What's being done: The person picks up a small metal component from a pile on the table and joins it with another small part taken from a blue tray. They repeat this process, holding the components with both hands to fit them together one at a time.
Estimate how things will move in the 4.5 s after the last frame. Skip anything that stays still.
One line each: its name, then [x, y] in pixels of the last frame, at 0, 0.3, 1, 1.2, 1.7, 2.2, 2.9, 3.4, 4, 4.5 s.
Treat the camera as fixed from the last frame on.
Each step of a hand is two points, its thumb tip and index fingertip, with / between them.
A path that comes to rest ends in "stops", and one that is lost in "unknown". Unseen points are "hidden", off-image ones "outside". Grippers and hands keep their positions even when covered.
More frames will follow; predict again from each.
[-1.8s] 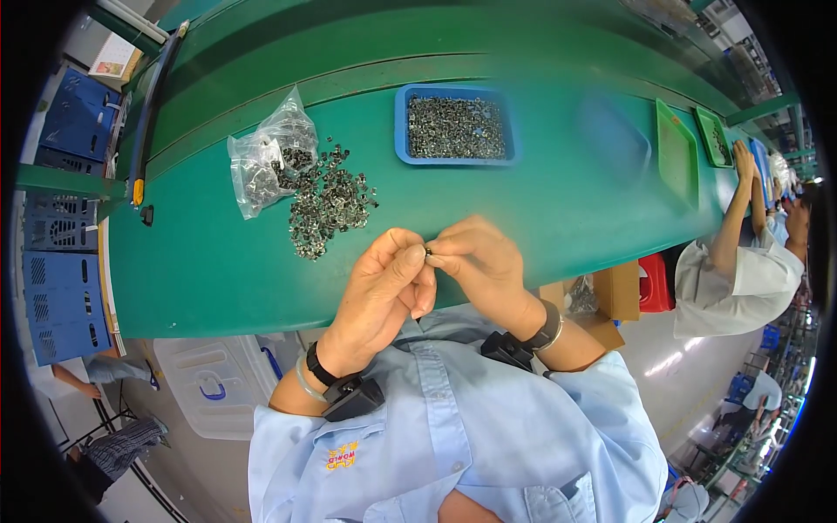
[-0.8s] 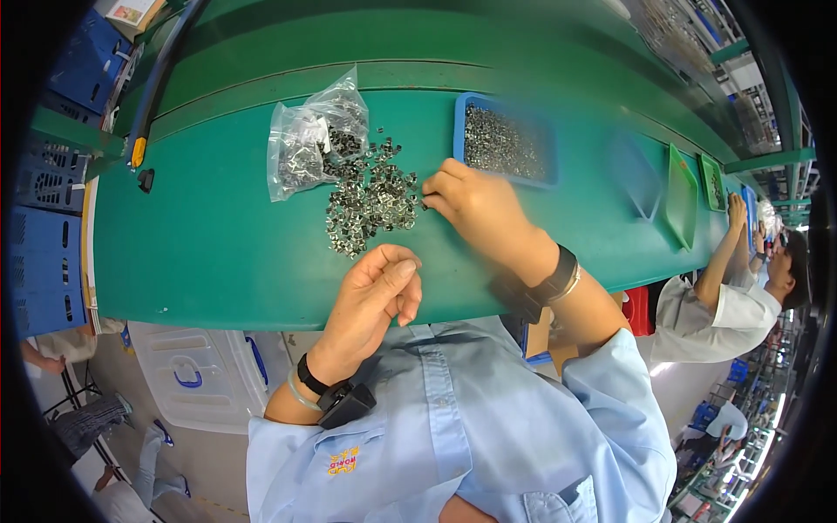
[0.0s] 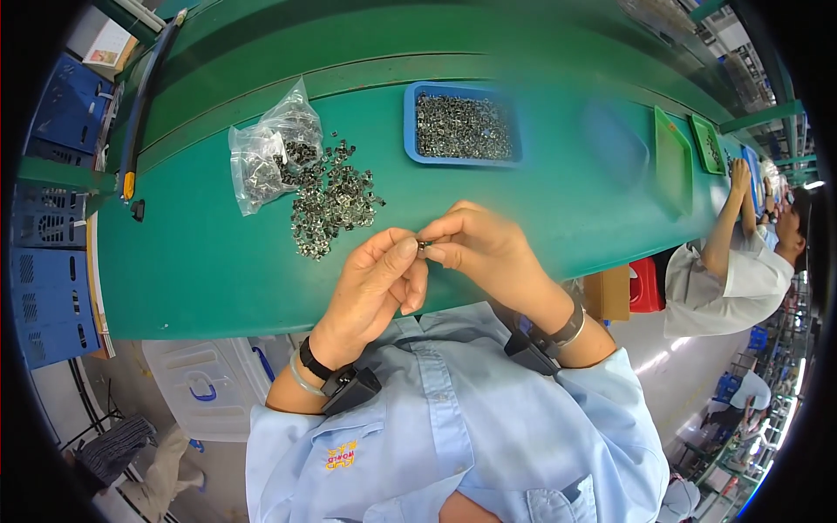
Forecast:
small metal component: [422, 245] [420, 249] [420, 249] [421, 251] [422, 255] [423, 256] [427, 266] [428, 260] [431, 266] hidden
left hand: [406, 240]/[420, 254] [405, 239]/[421, 253] [406, 241]/[419, 246] [409, 243]/[419, 251] [410, 245]/[415, 258] [407, 249]/[415, 257] [415, 255]/[419, 260] [409, 244]/[421, 260] [422, 254]/[425, 261] [341, 228]/[356, 223]
right hand: [432, 248]/[425, 240] [431, 255]/[425, 238] [429, 251]/[430, 239] [428, 260]/[429, 244] [429, 263]/[432, 249] [429, 264]/[432, 250] [432, 269]/[435, 261] [432, 265]/[438, 255] [435, 268]/[438, 258] [441, 170]/[439, 158]

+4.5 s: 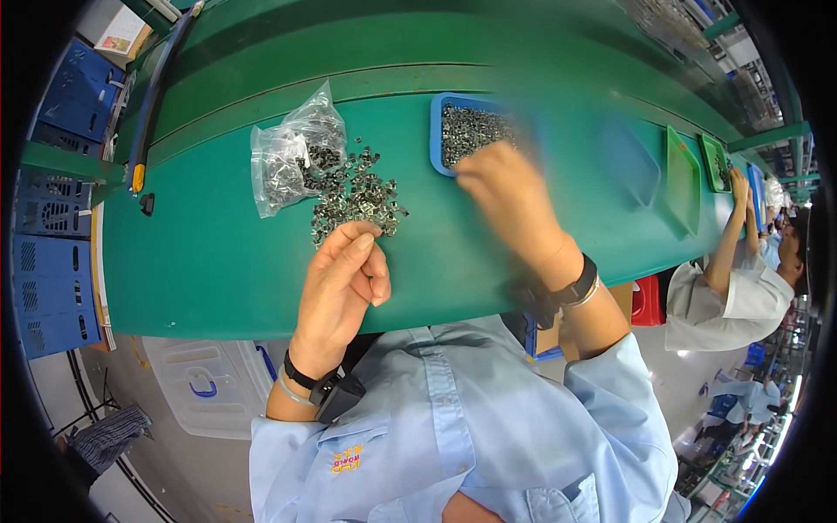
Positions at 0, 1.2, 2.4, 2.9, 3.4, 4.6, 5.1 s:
small metal component: [405, 213] [441, 258] [444, 270] [455, 255] [452, 277] [463, 262] hidden
left hand: [365, 237]/[380, 233] [424, 248]/[441, 253] [434, 261]/[435, 268] [439, 248]/[443, 258] [439, 266]/[443, 276] [454, 262]/[458, 263] [406, 260]/[417, 261]
right hand: [464, 182]/[464, 172] [450, 268]/[455, 253] [450, 277]/[455, 264] [461, 265]/[467, 254] [458, 279]/[461, 268] [468, 266]/[473, 258] [440, 172]/[423, 162]

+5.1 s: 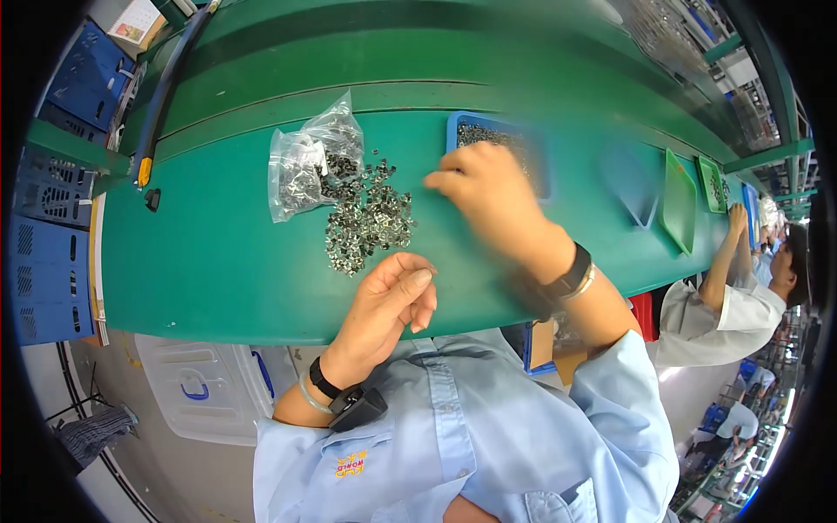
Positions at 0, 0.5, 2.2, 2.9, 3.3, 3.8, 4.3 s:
small metal component: hidden [439, 228] [452, 276] [453, 279] [457, 283] [461, 283] [463, 290]
left hand: [421, 271]/[431, 273] [407, 264]/[416, 266] [444, 277]/[453, 274] [446, 272]/[450, 275] [449, 276]/[449, 280] [448, 275]/[456, 281] [456, 279]/[458, 284]
right hand: [456, 188]/[441, 177] [468, 226]/[462, 214] [460, 283]/[465, 271] [461, 283]/[466, 275] [461, 287]/[467, 278] [467, 291]/[476, 280] [469, 291]/[477, 284]

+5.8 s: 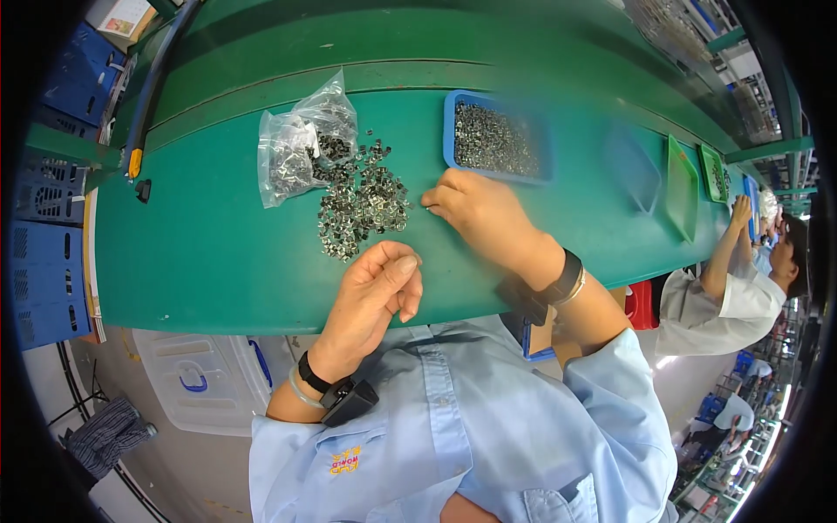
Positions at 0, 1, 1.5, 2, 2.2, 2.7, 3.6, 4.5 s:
small metal component: [426, 207] [449, 254] [452, 262] [450, 248] [457, 261] [454, 271] [458, 246] hidden
left hand: [407, 258]/[415, 262] [440, 248]/[449, 249] [443, 253]/[446, 258] [439, 244]/[444, 248] [440, 251]/[449, 257] [444, 259]/[448, 265] [443, 240]/[452, 250] [394, 239]/[407, 242]
right hand: [441, 212]/[430, 202] [455, 261]/[459, 248] [458, 269]/[461, 259] [458, 259]/[462, 250] [461, 269]/[465, 259] [460, 274]/[461, 267] [469, 251]/[474, 240] [409, 182]/[408, 170]

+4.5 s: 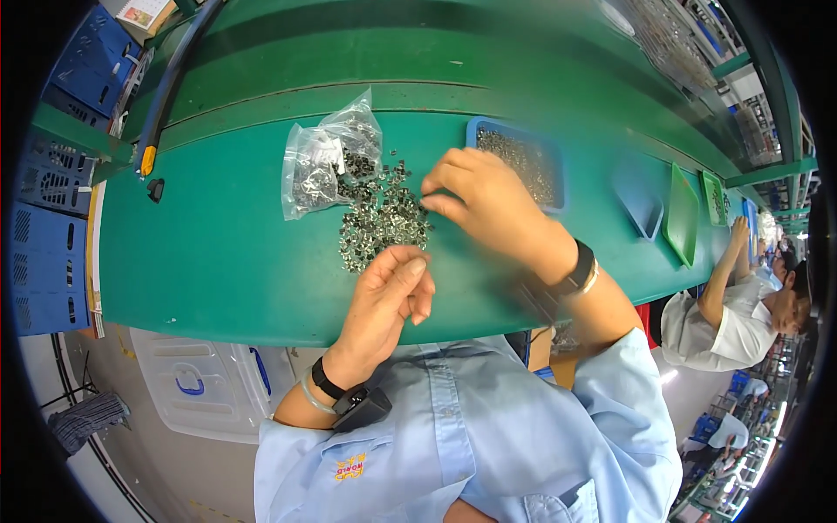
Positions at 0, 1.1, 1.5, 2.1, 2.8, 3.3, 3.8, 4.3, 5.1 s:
small metal component: hidden [464, 266] [471, 270] [473, 284] [476, 290] [479, 297] [481, 286] [487, 276] hidden
left hand: [416, 260]/[428, 263] [452, 257]/[461, 269] [460, 264]/[471, 272] [464, 274]/[468, 282] [462, 279]/[469, 288] [469, 284]/[469, 291] [468, 276]/[472, 287] [476, 272]/[482, 278] [420, 274]/[432, 275]
right hand: [433, 205]/[432, 193] [473, 278]/[479, 264] [478, 280]/[486, 270] [476, 290]/[485, 278] [479, 298]/[487, 289] [481, 299]/[484, 291] [480, 291]/[485, 285] [493, 280]/[498, 272] [447, 239]/[450, 227]

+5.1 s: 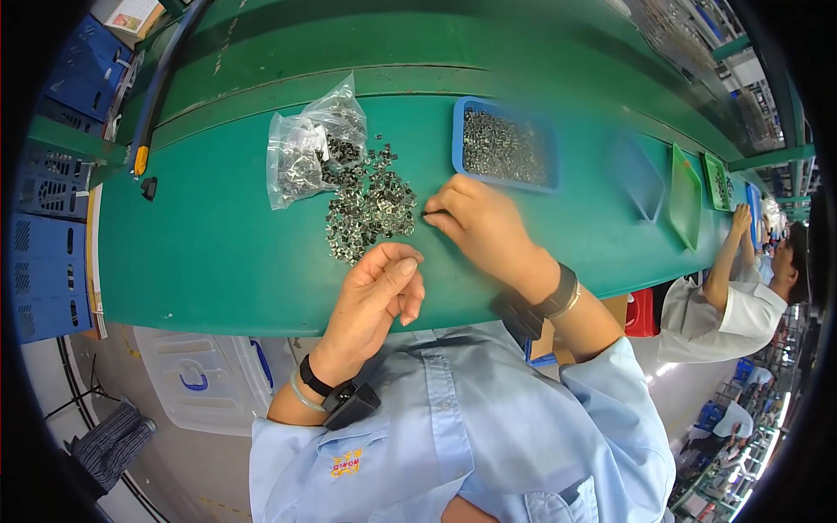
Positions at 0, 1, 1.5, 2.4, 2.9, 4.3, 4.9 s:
small metal component: [422, 214] [469, 261] [470, 266] [475, 273] [474, 280] hidden hidden
left hand: [407, 259]/[419, 259] [457, 258]/[464, 259] [458, 257]/[462, 260] [460, 261]/[468, 268] [466, 267]/[467, 275] [422, 251]/[432, 255] [407, 246]/[416, 250]
right hand: [436, 222]/[438, 210] [480, 273]/[485, 260] [477, 275]/[482, 263] [479, 279]/[488, 271] [477, 285]/[483, 277] [423, 137]/[409, 127] [468, 215]/[454, 205]

